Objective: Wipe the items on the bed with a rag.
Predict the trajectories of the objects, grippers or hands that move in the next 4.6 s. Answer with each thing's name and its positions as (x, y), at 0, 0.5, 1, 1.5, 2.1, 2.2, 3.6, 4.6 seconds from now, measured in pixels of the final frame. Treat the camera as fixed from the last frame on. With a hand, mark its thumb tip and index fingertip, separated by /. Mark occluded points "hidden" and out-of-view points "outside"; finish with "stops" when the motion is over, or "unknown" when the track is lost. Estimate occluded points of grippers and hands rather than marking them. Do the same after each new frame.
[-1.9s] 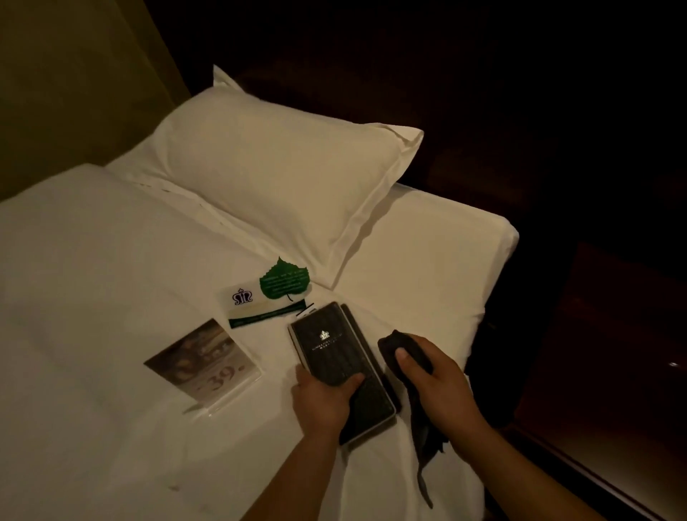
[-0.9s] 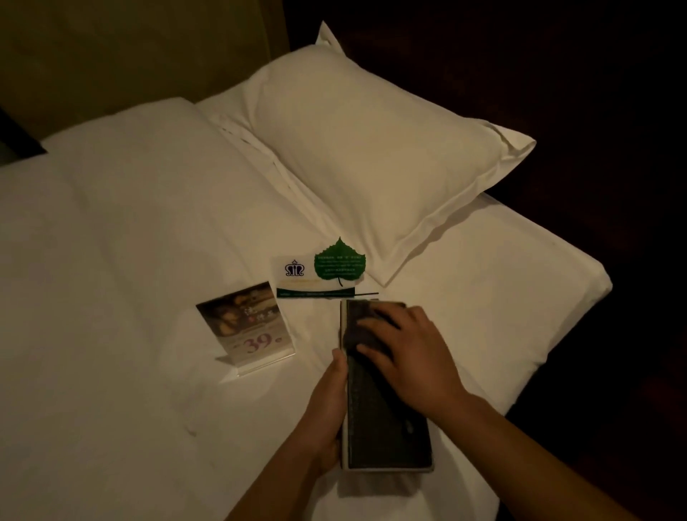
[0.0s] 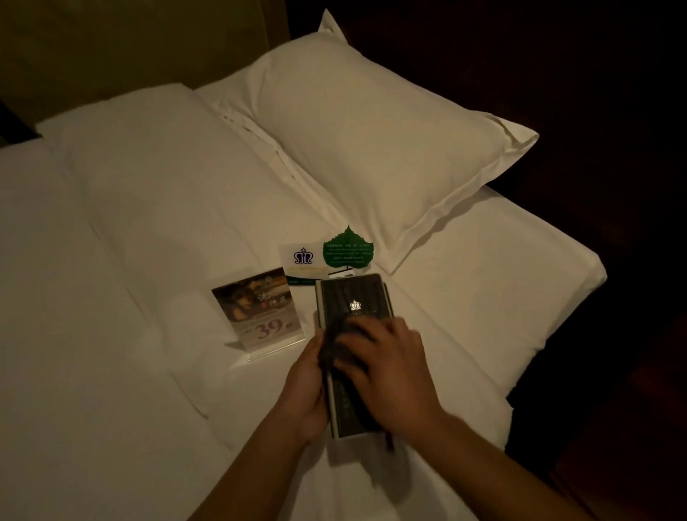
black leather hotel folders: (354, 357) (398, 361) (409, 366) (403, 362) (396, 361) (398, 362) (369, 362) (369, 362)
dark gray rag: (343, 344) (406, 294) (394, 279) (411, 307) (413, 333) (391, 339) (291, 295) (321, 349)
acrylic 39 price sign: (259, 313) (259, 313) (259, 313) (259, 313) (259, 313) (259, 313) (285, 328) (290, 324)
left hand: (331, 328)/(354, 333) (357, 329)/(380, 336) (384, 336)/(395, 331) (365, 328)/(388, 334) (358, 327)/(379, 343) (364, 330)/(380, 338) (250, 301)/(275, 304) (251, 301)/(283, 305)
right hand: (338, 359)/(332, 340) (399, 281)/(399, 262) (385, 276)/(386, 257) (400, 305)/(403, 281) (412, 331)/(409, 313) (390, 344)/(386, 327) (291, 319)/(287, 287) (336, 361)/(312, 350)

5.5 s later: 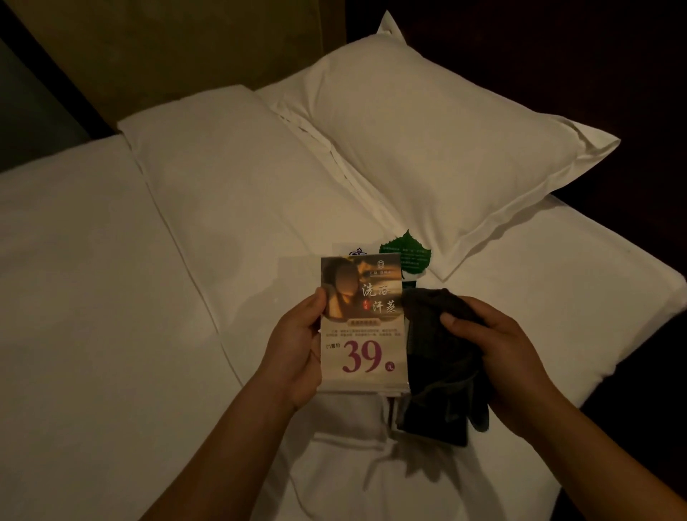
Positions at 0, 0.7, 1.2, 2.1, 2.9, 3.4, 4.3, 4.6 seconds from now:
dark gray rag: (442, 349) (391, 359) (411, 321) (368, 391) (419, 369) (421, 344) (429, 336) (430, 333)
acrylic 39 price sign: (363, 323) (347, 328) (347, 340) (358, 343) (301, 301) (325, 309) (330, 318) (337, 317)
left hand: (322, 294)/(348, 298) (342, 291)/(359, 289) (318, 283)/(375, 289) (323, 294)/(387, 314) (349, 302)/(271, 264) (368, 312)/(284, 281) (309, 319)/(309, 300) (316, 318)/(323, 312)
right hand: (444, 317)/(430, 299) (381, 348)/(370, 328) (406, 306)/(394, 284) (382, 418)/(352, 388) (423, 372)/(400, 360) (426, 343)/(410, 328) (431, 325)/(419, 303) (431, 315)/(420, 293)

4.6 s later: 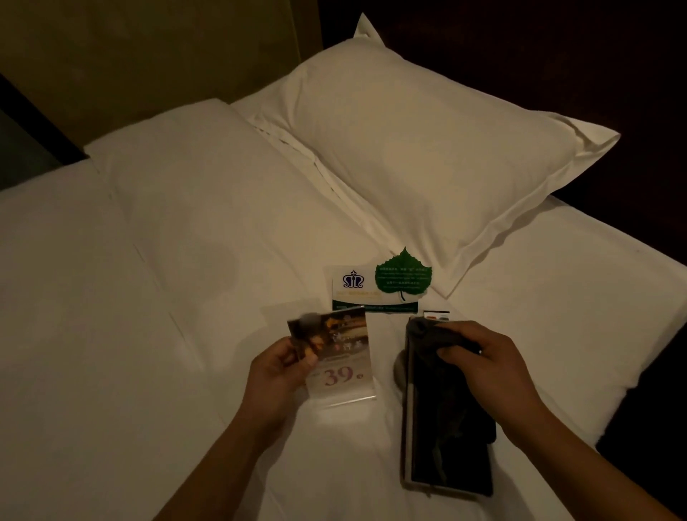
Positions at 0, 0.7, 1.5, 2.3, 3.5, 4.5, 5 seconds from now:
dark gray rag: (442, 371) (432, 339) (416, 299) (375, 284) (401, 312) (496, 371) (437, 333)
acrylic 39 price sign: (335, 357) (332, 335) (342, 370) stops
green leaf sign: (379, 283) (379, 283) (380, 281) (391, 273) (396, 303) (360, 271) (367, 275)
left hand: (312, 356)/(318, 348) (278, 292)/(292, 297) (351, 270)/(353, 272) (333, 263)/(374, 267) (330, 288)/(371, 291) (329, 278)/(332, 271) (330, 287)/(335, 276)
right hand: (441, 348)/(427, 326) (435, 319)/(422, 299) (417, 290)/(407, 267) (371, 300)/(363, 268) (414, 340)/(401, 307) (494, 346)/(492, 325) (436, 328)/(426, 307)

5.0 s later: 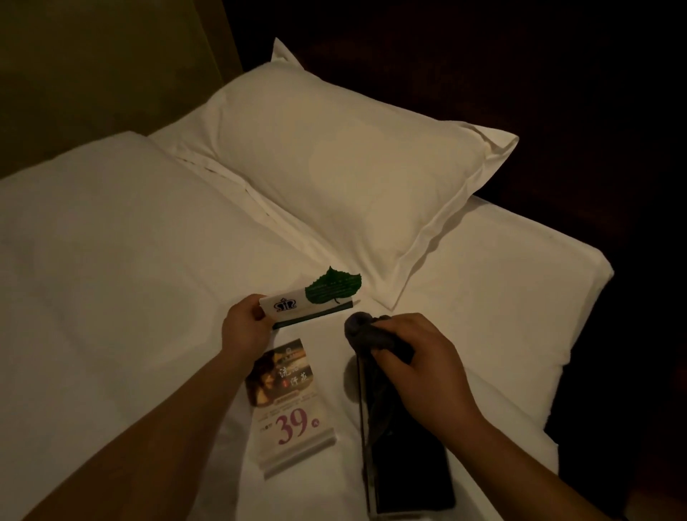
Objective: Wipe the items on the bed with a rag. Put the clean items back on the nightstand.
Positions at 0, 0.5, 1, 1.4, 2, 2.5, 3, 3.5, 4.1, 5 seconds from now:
dark gray rag: (378, 354) (393, 374) (391, 374) (396, 371) (470, 412) outside outside outside outside outside
green leaf sign: (310, 300) (298, 301) (293, 308) (291, 306) stops
left hand: (272, 319)/(275, 307) (268, 325)/(262, 308) (256, 327)/(257, 315) (269, 327)/(258, 307) (293, 344)/(278, 314) (592, 425)/(562, 354) outside outside outside (451, 446)/(414, 390)
right hand: (377, 349)/(363, 330) (393, 368)/(383, 345) (393, 371)/(382, 346) (398, 366)/(388, 343) (465, 380)/(454, 355) outside outside outside outside (530, 453)/(526, 402)

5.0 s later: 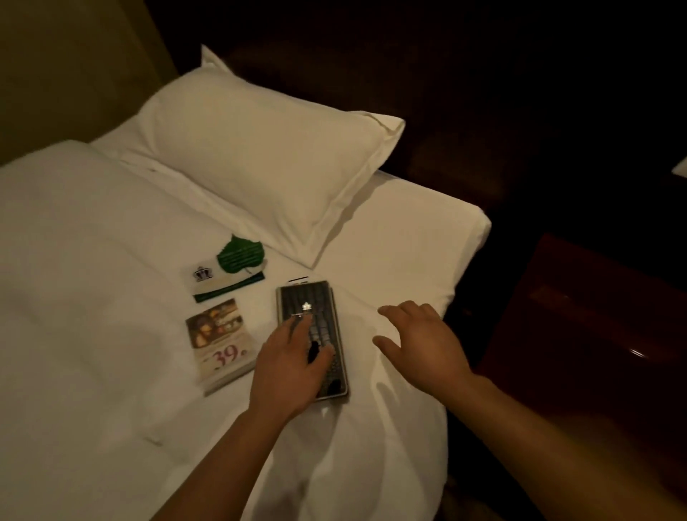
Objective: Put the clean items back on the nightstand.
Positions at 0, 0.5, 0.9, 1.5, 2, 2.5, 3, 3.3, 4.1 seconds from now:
black leather hotel folders: (313, 338) (312, 343) (321, 334) (455, 314) (606, 353) (578, 358) (581, 371) (583, 377) (575, 378)
left hand: (326, 341)/(307, 312) (317, 353)/(292, 349) (325, 342)/(317, 330) (437, 325)/(443, 299) (586, 356)/(571, 318) (559, 363)/(556, 334) (559, 383)/(576, 353) (571, 402)/(594, 364) (573, 412)/(572, 363)
right hand: (374, 335)/(379, 306) (347, 338)/(357, 323) (340, 337)/(343, 343) (468, 339)/(473, 334) (622, 378)/(626, 382) (595, 377)/(601, 385) (581, 392)/(588, 401) (577, 404)/(596, 403) (586, 401)/(600, 385)

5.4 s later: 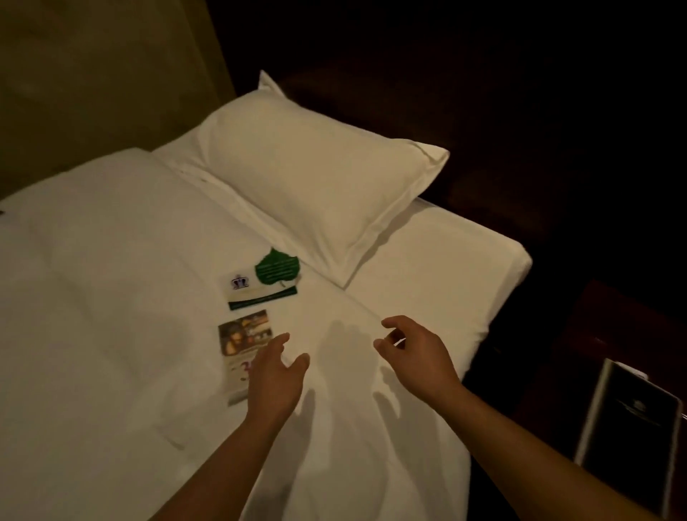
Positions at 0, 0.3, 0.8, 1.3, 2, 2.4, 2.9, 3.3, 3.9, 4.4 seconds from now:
acrylic 39 price sign: (246, 352) (251, 354) (229, 344) (216, 324) (267, 297) (336, 300) (450, 335) (579, 357) (674, 305) outside
green leaf sign: (261, 280) (261, 280) (260, 278) (264, 279) (339, 269) (424, 287) (590, 349) outside outside outside
left hand: (304, 355)/(290, 335) (241, 368)/(221, 365) (217, 351)/(218, 343) (204, 332)/(204, 321) (255, 306)/(258, 294) (323, 306)/(328, 296) (436, 346)/(449, 335) (566, 367)/(586, 361) (666, 304)/(682, 299) (682, 304)/outside
right hand: (377, 338)/(381, 324) (318, 325)/(323, 316) (286, 279)/(299, 266) (288, 273)/(289, 273) (372, 267)/(368, 264) (467, 291)/(462, 287) (651, 365)/(648, 355) outside outside outside

